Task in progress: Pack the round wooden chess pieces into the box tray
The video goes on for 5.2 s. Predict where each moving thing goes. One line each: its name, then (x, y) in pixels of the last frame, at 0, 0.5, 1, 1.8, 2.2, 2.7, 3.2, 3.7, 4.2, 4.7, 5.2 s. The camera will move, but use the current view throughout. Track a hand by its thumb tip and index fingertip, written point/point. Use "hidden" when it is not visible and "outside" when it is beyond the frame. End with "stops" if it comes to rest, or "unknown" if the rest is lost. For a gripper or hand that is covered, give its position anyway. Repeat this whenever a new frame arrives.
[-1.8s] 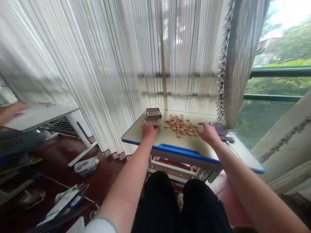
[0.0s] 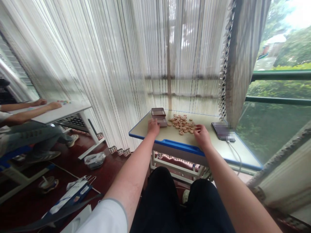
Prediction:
shallow white cardboard box tray: (160, 121) (160, 121) (172, 119) (189, 136) (190, 139) (188, 140) (186, 137) stops
left hand: (159, 124)/(157, 120) (158, 123)/(159, 123) (167, 125)/(168, 124) (177, 135)/(179, 133) (178, 137)/(180, 135) (179, 135)/(179, 135) (179, 131)/(179, 131) (183, 122)/(184, 122) (183, 124)/(183, 124) stops
right hand: (195, 130)/(196, 126) (194, 131)/(194, 127) (194, 128)/(194, 127) (199, 140)/(194, 136) (197, 130)/(193, 130) (186, 128)/(184, 127) (188, 122)/(188, 125) (186, 125)/(186, 128) (187, 125)/(187, 125) (188, 127)/(184, 126) (189, 123)/(185, 121)

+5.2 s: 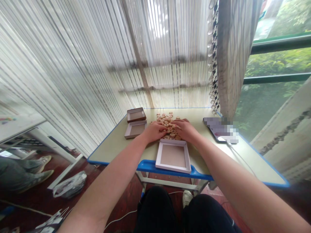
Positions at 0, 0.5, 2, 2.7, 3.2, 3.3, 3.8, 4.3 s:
left hand: (168, 132)/(169, 130) (166, 133)/(168, 128) (154, 126)/(156, 127) (153, 128)/(154, 127) (155, 125)/(156, 124) (159, 124)/(161, 121) (161, 129)/(163, 127) (166, 129)/(167, 130)
right hand: (175, 127)/(170, 124) (175, 128)/(174, 128) (170, 129)/(167, 128) (177, 125)/(174, 122) (180, 125)/(178, 122) (176, 126)/(173, 124) (177, 130)/(174, 128) (175, 126)/(173, 126)

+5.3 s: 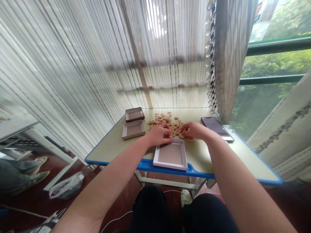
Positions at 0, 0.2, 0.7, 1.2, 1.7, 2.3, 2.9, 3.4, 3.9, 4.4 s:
left hand: (172, 142)/(168, 139) (172, 139)/(167, 136) (168, 131)/(168, 130) (169, 132)/(168, 131) (168, 131)/(167, 131) (170, 141)/(169, 131) (172, 137)/(169, 133) (171, 134)/(168, 132) stops
right hand: (183, 135)/(181, 133) (184, 136)/(181, 134) (182, 132)/(183, 136) (182, 131)/(183, 130) (183, 125)/(185, 126) (188, 135)/(188, 133) (190, 139)/(190, 138) (190, 134)/(191, 137) (185, 135)/(189, 138) (190, 146)/(188, 141)

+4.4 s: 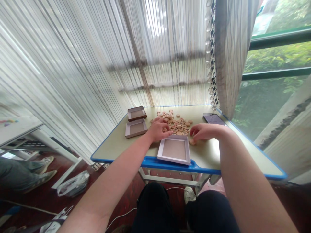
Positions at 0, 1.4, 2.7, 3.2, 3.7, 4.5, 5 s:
round wooden chess piece: hidden hidden hidden hidden (182, 125) (177, 136) (177, 141)
left hand: (172, 132)/(169, 131) (170, 129)/(168, 127) (170, 130)/(168, 129) (171, 130)/(167, 130) (174, 134)/(172, 132) (167, 128)/(168, 129) (166, 132)/(168, 132)
right hand: (192, 142)/(190, 137) (187, 125)/(187, 124) (177, 127)/(180, 125) (183, 119)/(182, 119) (181, 124)/(183, 123) (178, 136)/(177, 135) (177, 142)/(176, 140)

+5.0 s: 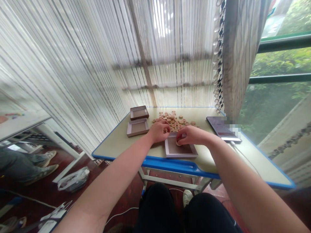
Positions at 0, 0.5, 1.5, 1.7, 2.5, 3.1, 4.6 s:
round wooden chess piece: (179, 142) (184, 136) (182, 138) stops
right hand: (179, 143)/(178, 142) (183, 138)/(182, 137) (197, 120)/(193, 117) (200, 124)/(195, 120) (200, 124)/(194, 121) (195, 123)/(193, 120) (188, 136)/(184, 133)

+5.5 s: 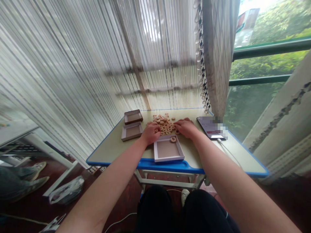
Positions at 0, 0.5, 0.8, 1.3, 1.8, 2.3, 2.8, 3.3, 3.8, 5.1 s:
round wooden chess piece: (173, 139) (173, 139) (173, 139) (171, 140) (168, 145) (168, 145) (172, 141) stops
left hand: (159, 132)/(160, 133) (160, 132)/(161, 134) (165, 136)/(162, 135) (164, 134)/(162, 133) stops
right hand: (175, 125)/(173, 125) (179, 133)/(176, 133) (177, 135)/(177, 132) (166, 148)/(170, 142) (173, 138)/(172, 137) (169, 142)/(167, 140) (175, 145)/(170, 142) (175, 143)/(172, 142) (175, 136)/(171, 136) (174, 142)/(171, 141)

